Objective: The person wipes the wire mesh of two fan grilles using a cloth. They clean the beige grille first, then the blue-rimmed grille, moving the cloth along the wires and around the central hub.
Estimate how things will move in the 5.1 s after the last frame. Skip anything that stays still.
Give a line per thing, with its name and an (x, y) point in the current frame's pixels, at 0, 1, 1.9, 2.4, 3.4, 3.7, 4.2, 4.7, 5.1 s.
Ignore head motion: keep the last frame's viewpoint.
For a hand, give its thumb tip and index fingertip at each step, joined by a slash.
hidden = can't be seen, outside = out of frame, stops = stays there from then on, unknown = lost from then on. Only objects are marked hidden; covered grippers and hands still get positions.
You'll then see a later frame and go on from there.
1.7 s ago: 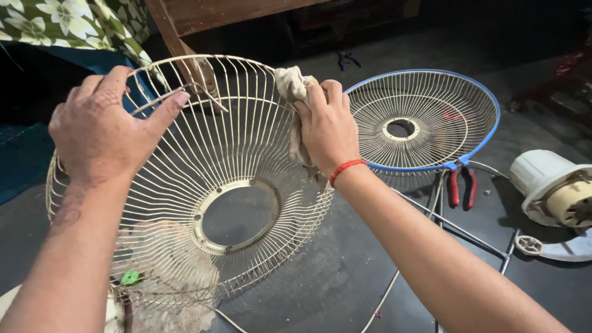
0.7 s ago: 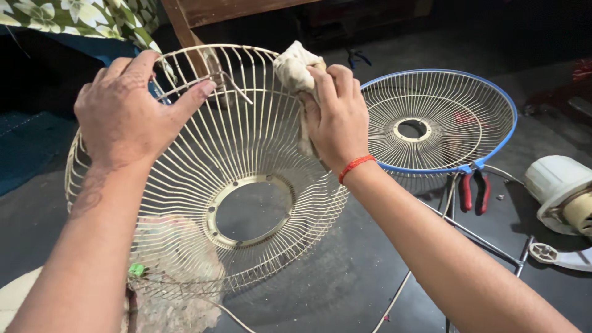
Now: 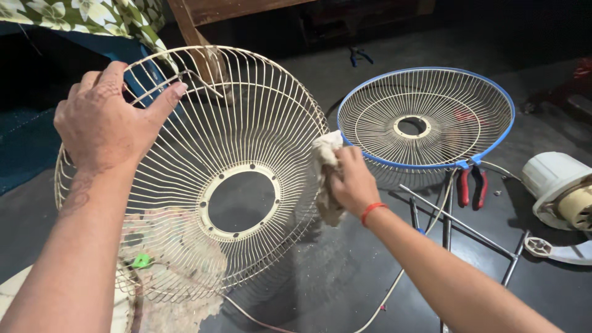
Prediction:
beige wire fan grille: (208, 178) (243, 158) (229, 158) (230, 158) (234, 162) (221, 156) (229, 162) (212, 159) (213, 155)
off-white cleaning cloth: (327, 171) (369, 127) (183, 38) (198, 35) (229, 89) (247, 158) (265, 42) (223, 84) (264, 193)
left hand: (184, 94)/(123, 71) (137, 138)/(111, 136) (211, 84)/(196, 49) (237, 99)/(189, 35) (230, 149)/(190, 37) (230, 123)/(167, 30) (243, 135)/(199, 31) (211, 112)/(160, 32) (216, 119)/(162, 29)
right hand: (334, 170)/(336, 155) (345, 74)/(338, 85) (195, 72)/(192, 36) (211, 55)/(219, 37) (232, 135)/(223, 86) (263, 182)/(244, 158) (273, 30)/outside (245, 128)/(229, 95) (289, 200)/(277, 190)

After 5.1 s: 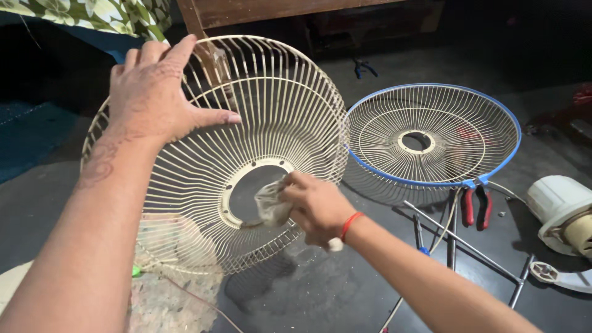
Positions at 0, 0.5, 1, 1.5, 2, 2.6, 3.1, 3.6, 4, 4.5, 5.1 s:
beige wire fan grille: (229, 164) (234, 171) (236, 174) (256, 180) (242, 186) (260, 189) (261, 181) (254, 177) (238, 181) (237, 180) (247, 184)
off-white cleaning cloth: (276, 203) (356, 183) (351, 169) (359, 160) (360, 122) (239, 49) (313, 52) (299, 60) (284, 135) (296, 210) (272, 51)
left hand: (236, 128)/(188, 38) (234, 133)/(189, 53) (205, 136)/(157, 62) (217, 136)/(168, 76) (257, 126)/(192, 56) (269, 110)/(195, 10) (294, 114)/(219, 15) (267, 104)/(213, 43) (245, 111)/(183, 56) (242, 119)/(174, 63) (249, 127)/(191, 57)
right hand: (300, 212)/(289, 202) (340, 128)/(342, 112) (336, 119)/(331, 110) (340, 104)/(342, 103) (365, 57)/(388, 58) (247, 66)/(252, 53) (314, 53)/(325, 55) (287, 96)/(289, 63) (278, 169)/(272, 143) (303, 228)/(296, 213) (288, 72)/(277, 46)

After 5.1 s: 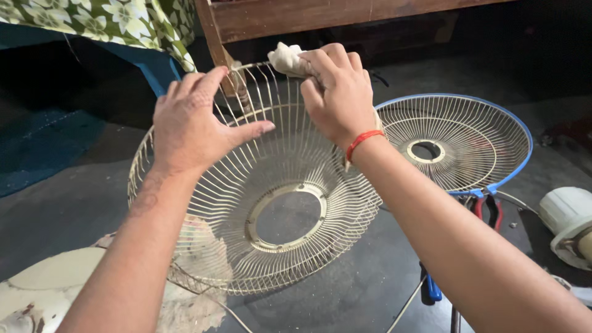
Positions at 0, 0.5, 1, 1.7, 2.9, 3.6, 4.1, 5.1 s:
beige wire fan grille: (265, 187) (258, 187) (247, 187) (264, 187) (279, 185) (270, 192) (265, 189) (248, 200)
off-white cleaning cloth: (294, 63) (302, 104) (333, 202) (325, 95) (403, 157) (318, 63) (319, 64) (306, 128)
left hand: (270, 133)/(220, 68) (254, 129)/(204, 75) (237, 133)/(183, 81) (255, 134)/(207, 75) (229, 148)/(184, 105) (295, 126)/(250, 60) (296, 118)/(243, 60) (265, 130)/(211, 81)
right hand: (309, 83)/(300, 58) (300, 155)/(289, 123) (336, 190)/(325, 173) (334, 81)/(328, 74) (405, 108)/(396, 119) (329, 76)/(323, 52) (329, 82)/(332, 72) (318, 115)/(311, 85)

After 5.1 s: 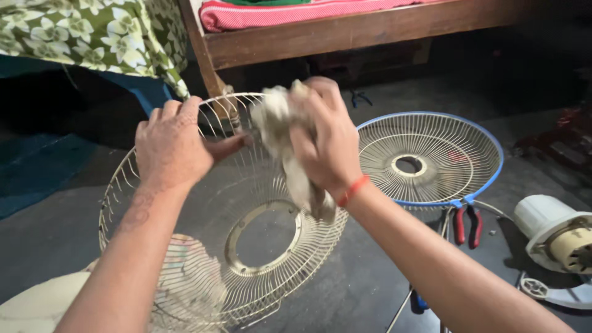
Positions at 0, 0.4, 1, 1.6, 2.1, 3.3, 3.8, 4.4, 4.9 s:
beige wire fan grille: (236, 215) (248, 214) (237, 208) (251, 207) (236, 207) (231, 209) (232, 209) (264, 209) (219, 230)
off-white cleaning cloth: (289, 143) (264, 115) (298, 199) (301, 100) (289, 124) (301, 148) (318, 222) (354, 165) (273, 195)
left hand: (250, 147)/(198, 102) (236, 148)/(216, 91) (240, 127)/(196, 90) (278, 144)/(235, 83) (248, 140)/(205, 89) (231, 145)/(185, 95) (233, 146)/(186, 96) (222, 150)/(217, 99) (239, 115)/(215, 112)
right hand: (299, 131)/(292, 104) (258, 145)/(240, 111) (302, 232)/(274, 223) (314, 102)/(304, 87) (289, 164)/(276, 132) (297, 184)/(290, 152) (329, 229)/(318, 216) (343, 114)/(331, 123) (264, 158)/(242, 147)

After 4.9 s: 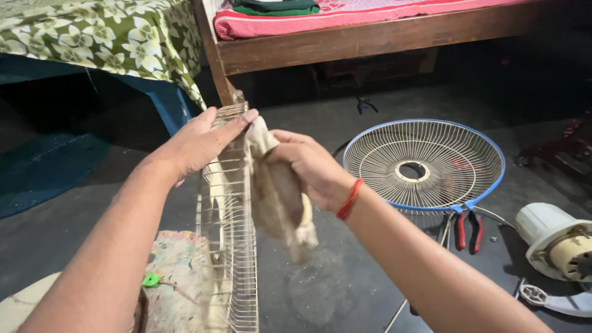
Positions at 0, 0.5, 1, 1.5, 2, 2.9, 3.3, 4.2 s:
beige wire fan grille: (227, 222) (215, 211) (219, 197) (228, 193) (220, 208) (292, 271) (290, 277) (291, 271)
off-white cleaning cloth: (278, 190) (258, 194) (265, 145) (290, 160) (295, 182) (267, 255) (271, 322) (270, 313)
left hand: (248, 116)/(226, 114) (241, 123)/(243, 103) (276, 134)/(262, 103) (248, 121)/(275, 98) (180, 121)/(191, 102) (194, 249)/(197, 241) (187, 270)/(184, 272) (189, 318)/(174, 290)
right hand: (270, 156)/(250, 145) (259, 157)/(250, 136) (267, 147)/(260, 122) (288, 184)/(291, 156) (309, 183)/(294, 160) (274, 233)/(273, 215) (286, 308)/(265, 293) (279, 321)/(267, 310)

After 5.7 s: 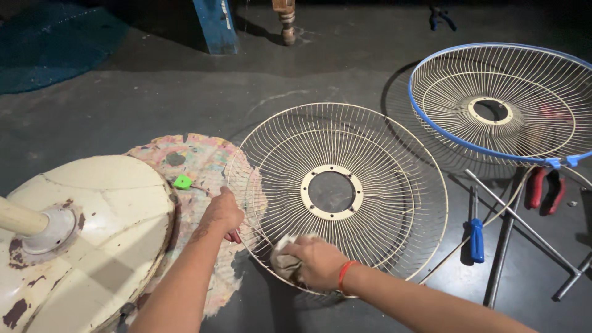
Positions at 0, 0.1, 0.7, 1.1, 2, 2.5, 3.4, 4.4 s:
off-white cleaning cloth: (287, 261) (286, 266) (330, 218) stops
left hand: (232, 211)/(221, 193) (233, 212)/(223, 196) (271, 231)/(273, 227) (268, 254)/(269, 242) (268, 248)/(267, 249) (281, 242)/(275, 234) (286, 249)/(282, 229) (284, 249)/(281, 234)
right hand: (302, 272)/(282, 255) (300, 281)/(281, 262) (344, 231)/(331, 207) (345, 232)/(332, 204) stops

